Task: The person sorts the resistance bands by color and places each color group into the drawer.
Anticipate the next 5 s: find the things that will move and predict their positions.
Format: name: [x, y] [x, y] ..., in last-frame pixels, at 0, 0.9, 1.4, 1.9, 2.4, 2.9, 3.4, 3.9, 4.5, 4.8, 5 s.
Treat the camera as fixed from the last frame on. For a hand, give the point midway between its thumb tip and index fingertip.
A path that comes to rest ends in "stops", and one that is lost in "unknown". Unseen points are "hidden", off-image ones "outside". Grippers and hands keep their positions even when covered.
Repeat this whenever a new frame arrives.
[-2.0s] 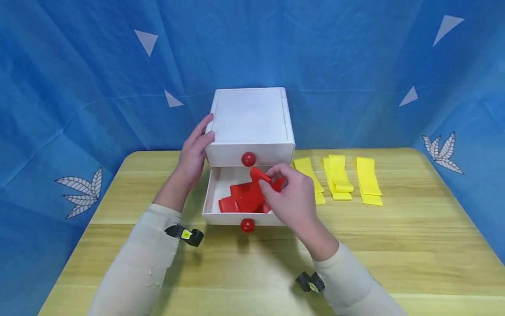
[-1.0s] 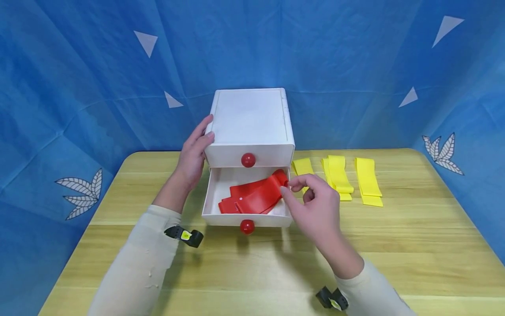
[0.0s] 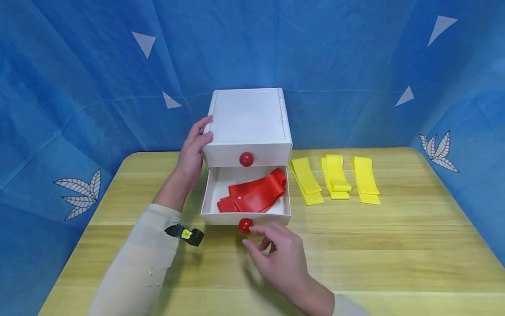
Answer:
white drawer with red knob: [246, 202] [246, 200] [247, 192] [248, 183] [247, 180] [248, 175] stops
right hand: [249, 235] [249, 226] [251, 213] [251, 197] [251, 185] [251, 179] [252, 185] [254, 194] stops

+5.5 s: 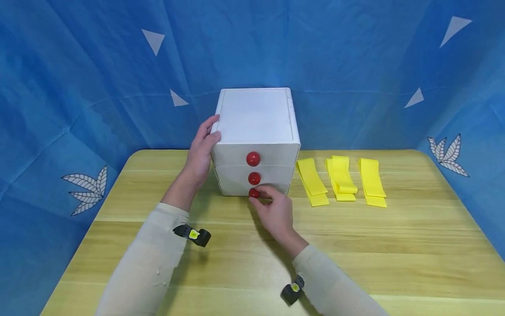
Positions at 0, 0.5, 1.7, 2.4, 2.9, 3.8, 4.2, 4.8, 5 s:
white drawer with red knob: [253, 190] [253, 191] [254, 203] [253, 212] stops
right hand: [254, 194] [253, 196] [251, 221] [252, 240] [252, 245] [289, 218] [306, 181] [303, 157] [302, 156]

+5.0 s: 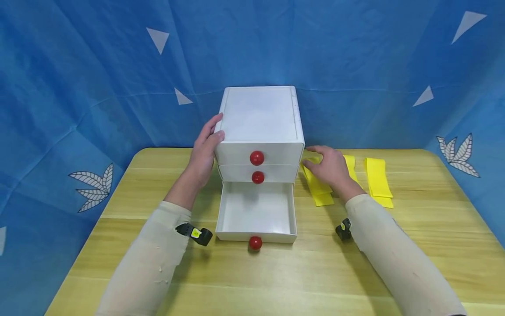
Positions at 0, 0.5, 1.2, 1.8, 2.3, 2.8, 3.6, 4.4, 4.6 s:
yellow resistance band: [317, 183] [317, 183] [318, 181] [318, 181] [318, 181] [322, 178] [329, 175] [297, 191] [270, 207]
right hand: [307, 155] [310, 157] [311, 160] [312, 161] [315, 160] [323, 159] [333, 162] [299, 180] [273, 192]

